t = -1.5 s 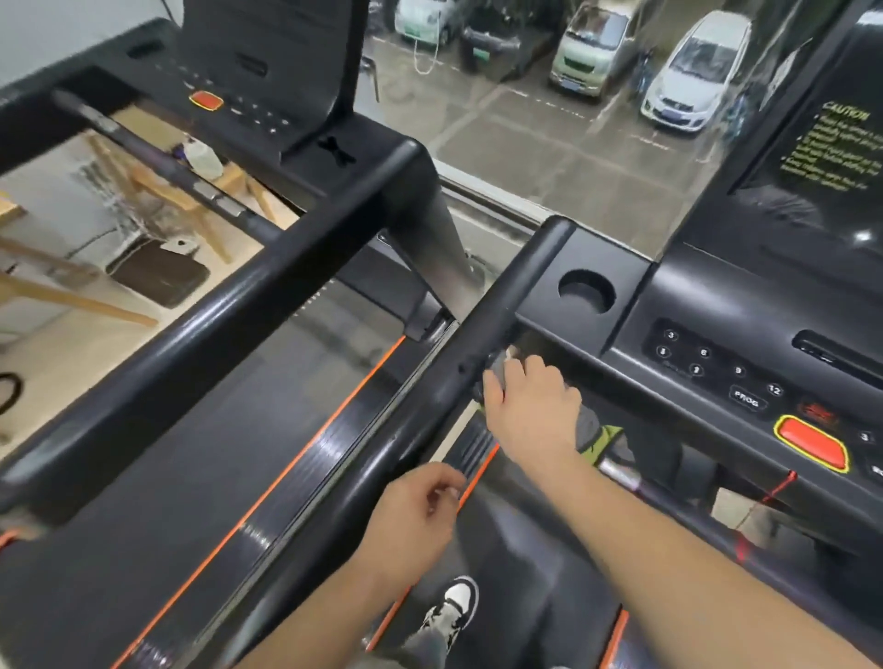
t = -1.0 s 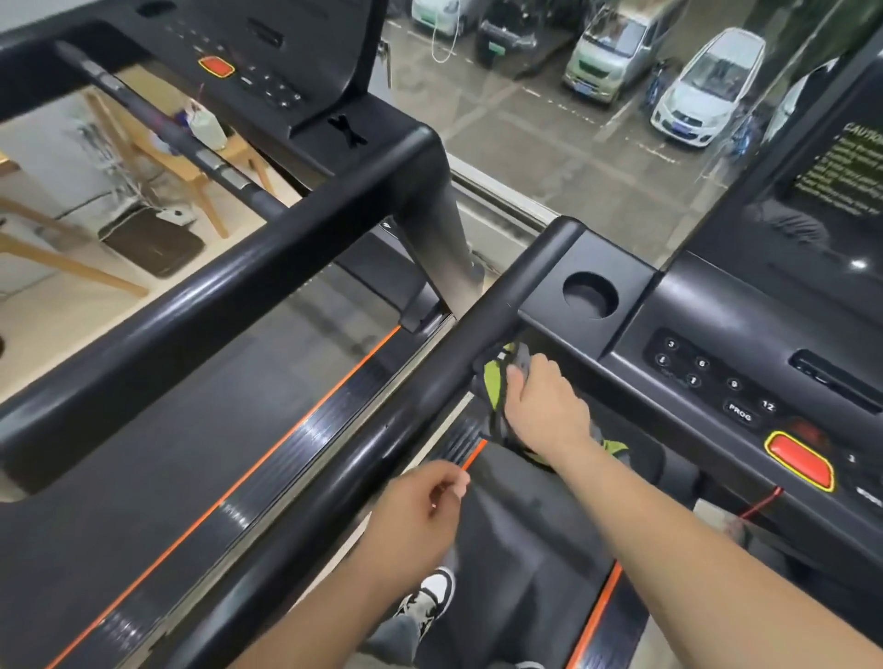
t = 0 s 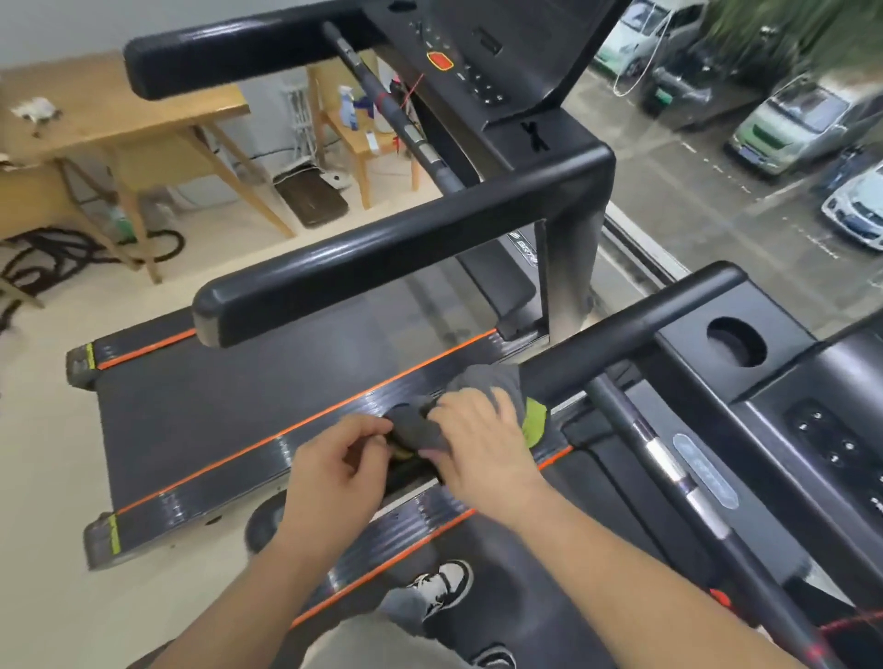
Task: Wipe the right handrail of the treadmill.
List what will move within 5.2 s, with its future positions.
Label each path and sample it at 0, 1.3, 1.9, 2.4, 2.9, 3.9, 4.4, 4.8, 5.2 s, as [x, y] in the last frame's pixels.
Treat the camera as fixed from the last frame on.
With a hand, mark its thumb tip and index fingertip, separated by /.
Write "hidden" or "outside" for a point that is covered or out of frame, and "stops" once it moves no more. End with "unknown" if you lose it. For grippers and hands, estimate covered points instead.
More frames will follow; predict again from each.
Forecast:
gray and green cleaning cloth: [469, 400] outside outside outside outside outside outside outside outside
left hand: [375, 442]/[395, 434] outside outside outside outside outside outside outside outside
right hand: [430, 447]/[440, 418] outside outside outside outside outside outside outside outside

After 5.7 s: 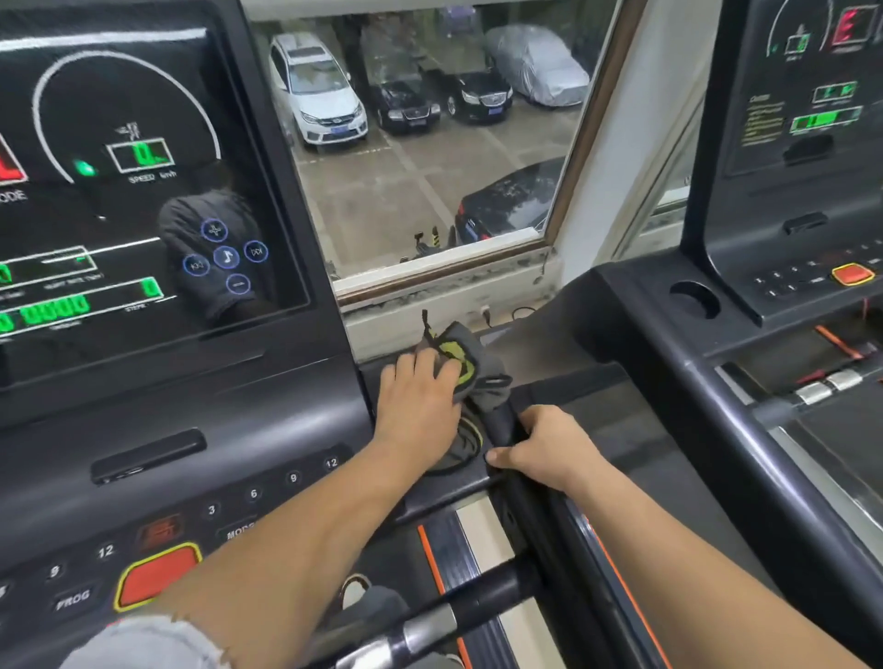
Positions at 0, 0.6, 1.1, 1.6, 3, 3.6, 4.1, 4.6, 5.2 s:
gray and green cleaning cloth: [462, 379] [443, 380] [443, 401] [475, 535] [458, 449] [467, 453] [497, 387] [535, 441] [536, 466]
left hand: [454, 403]/[448, 369] [436, 409]/[423, 379] [432, 415]/[425, 380] [456, 516]/[439, 512] [442, 448]/[448, 430] [450, 433]/[441, 435] [510, 413]/[496, 376] [549, 455]/[539, 418] [460, 512]/[494, 490]
right hand: [486, 457]/[522, 446] [485, 452]/[514, 423] [487, 448]/[511, 425] [482, 454]/[505, 441] [478, 443]/[508, 413] [487, 443]/[510, 416] [523, 500]/[543, 495] [634, 520]/[629, 520] [504, 533]/[554, 486]

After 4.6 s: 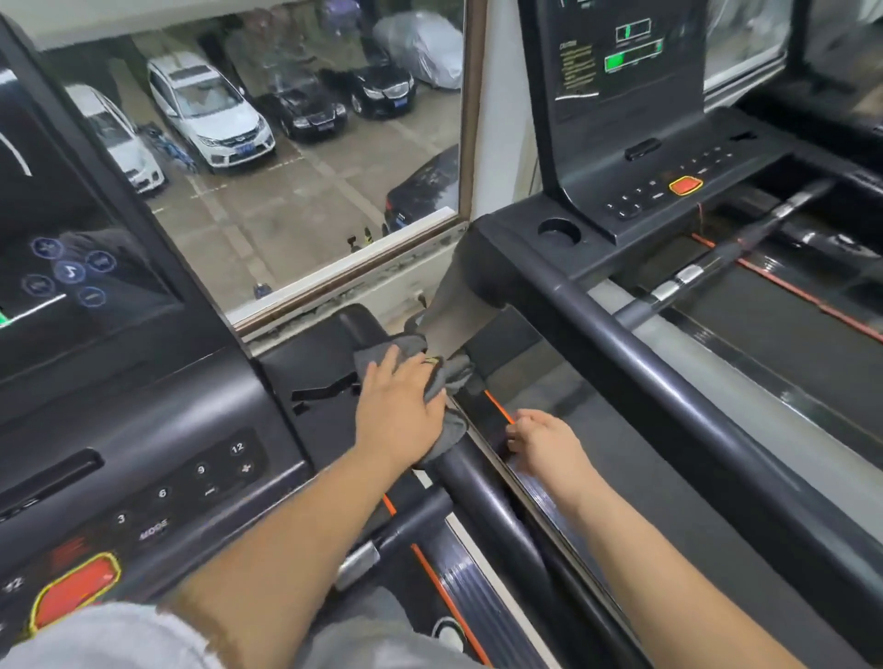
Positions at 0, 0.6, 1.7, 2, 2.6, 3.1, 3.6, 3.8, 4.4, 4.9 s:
gray and green cleaning cloth: [428, 383] [433, 404] [442, 415] [442, 431] [520, 517] [547, 551] [541, 565] [576, 622] [588, 624] outside
left hand: [440, 391]/[431, 363] [360, 457]/[383, 428] [383, 505]/[399, 477] [374, 497]/[393, 472] [403, 548]/[425, 530] [465, 579]/[484, 541] [496, 631]/[517, 578] [517, 639]/[537, 601] outside/[565, 661] outside
right hand: [512, 424]/[508, 425] [414, 469]/[453, 418] [414, 402]/[449, 401] [421, 434]/[456, 437] [464, 488]/[504, 500] [506, 603]/[553, 549] [511, 557]/[548, 541] [553, 650]/[591, 611] [554, 603]/[588, 598] outside

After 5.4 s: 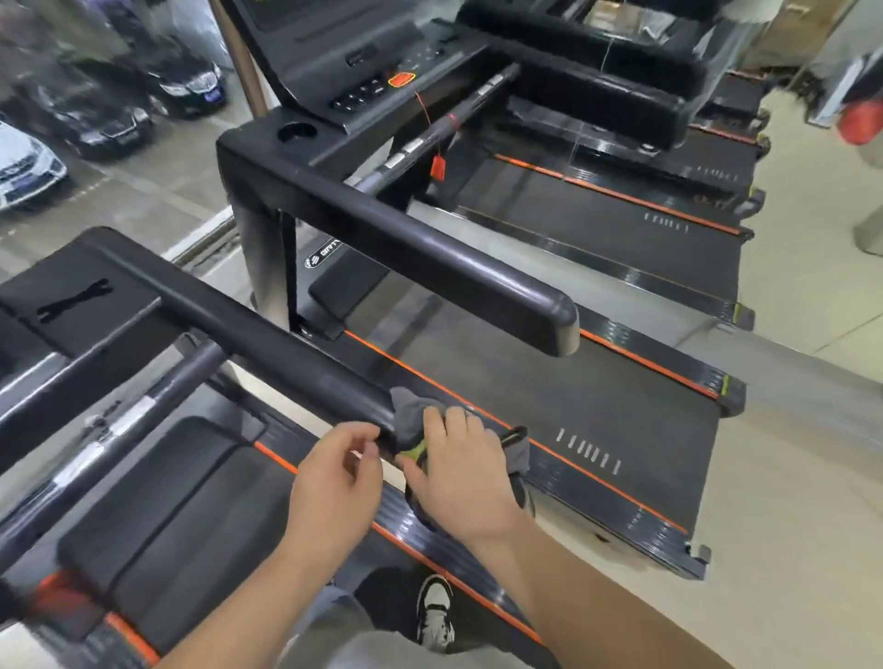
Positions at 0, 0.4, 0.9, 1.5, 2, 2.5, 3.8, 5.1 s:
gray and green cleaning cloth: [435, 435] [487, 485] [436, 446] [321, 388] [289, 374] [274, 364] [295, 353] [399, 407]
left hand: [370, 449]/[380, 435] [411, 469]/[424, 456] [367, 435]/[375, 428] [278, 433]/[285, 422] [252, 422]/[259, 409] [254, 436]/[255, 419] [284, 347]/[273, 379] [433, 417]/[397, 384]
right hand: [404, 462]/[434, 431] [472, 483]/[500, 459] [413, 472]/[437, 427] [300, 385]/[338, 343] [276, 387]/[293, 331] [253, 346]/[292, 326] [339, 336]/[342, 355] [510, 423]/[529, 451]

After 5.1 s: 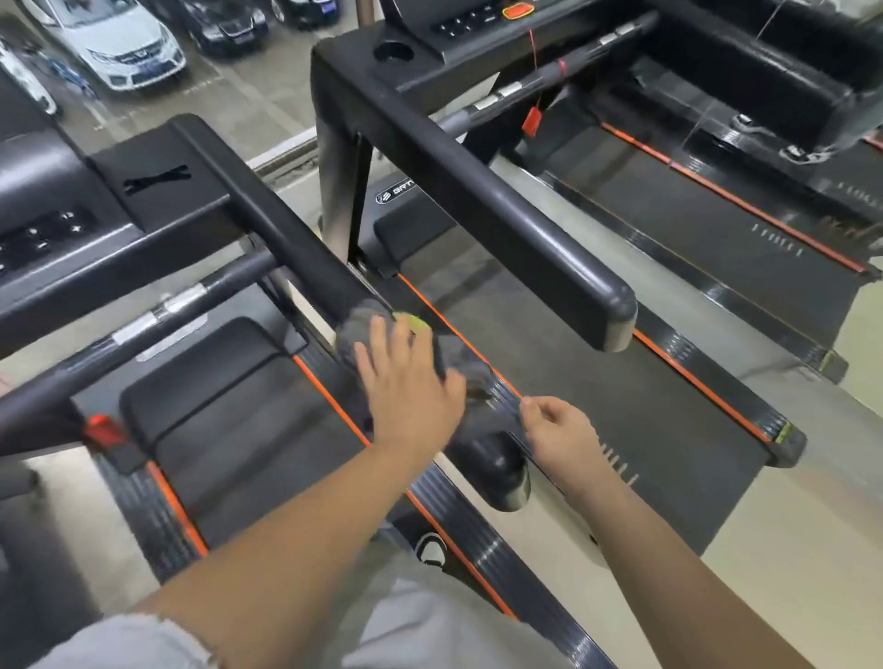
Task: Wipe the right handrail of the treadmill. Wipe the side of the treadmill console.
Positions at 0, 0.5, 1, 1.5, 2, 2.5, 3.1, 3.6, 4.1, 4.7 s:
gray and green cleaning cloth: [421, 356] [486, 444] [471, 442] [327, 327] [338, 284] [470, 446] [796, 635] [825, 403] [793, 241] [841, 147]
left hand: [451, 375]/[425, 333] [476, 417]/[475, 394] [522, 515]/[530, 485] [327, 363]/[342, 317] [337, 262]/[342, 252] [524, 479]/[532, 473] [805, 566]/[822, 576] [786, 397]/[793, 375] [709, 278]/[694, 240] [790, 121]/[812, 153]
right hand: [527, 403]/[538, 435] [546, 407]/[554, 445] [581, 418]/[579, 447] [429, 341]/[431, 366] [418, 332]/[406, 333] [544, 408]/[534, 402] [817, 611]/[811, 579] [877, 359]/[864, 356] [848, 188]/[832, 185] [856, 86]/[834, 86]

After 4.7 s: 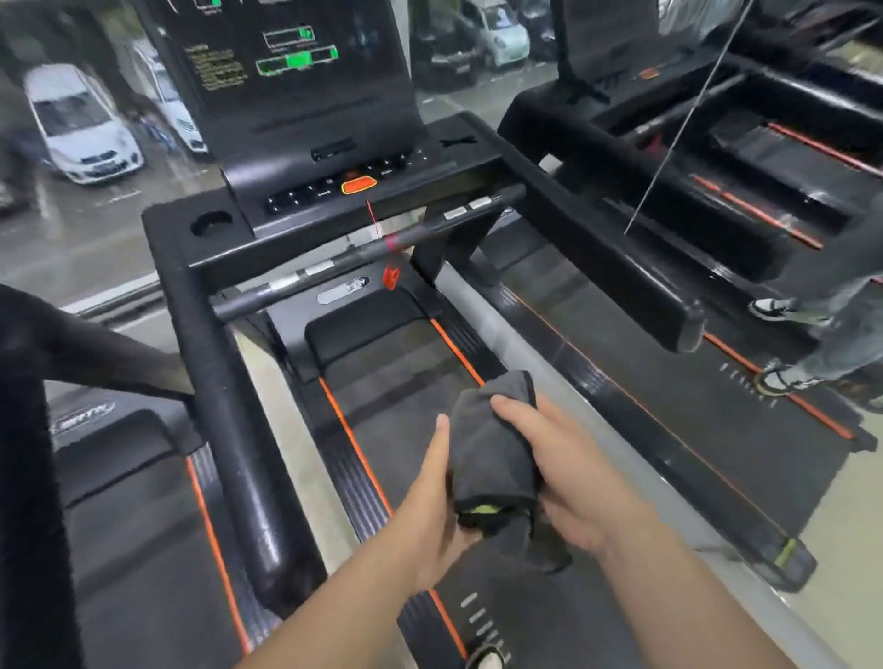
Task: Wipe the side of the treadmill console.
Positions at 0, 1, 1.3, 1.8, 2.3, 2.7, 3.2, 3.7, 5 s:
gray and green cleaning cloth: [494, 462] [389, 210] [331, 210] [100, 174] [211, 221] [184, 222] [221, 218] [221, 227] [161, 190]
left hand: [447, 414]/[506, 439] [393, 185]/[393, 199] [317, 180]/[319, 199] [114, 164]/[99, 171] [230, 233]/[218, 225] [232, 205]/[219, 212] [225, 228]/[228, 221] [205, 210]/[213, 221] [174, 199]/[169, 199]
right hand: [494, 400]/[477, 392] [401, 179]/[400, 182] [339, 183]/[335, 181] [228, 189]/[208, 176] [237, 214]/[201, 179] [241, 218]/[198, 182] [242, 220]/[199, 176] [241, 222]/[200, 178] [239, 220]/[208, 191]

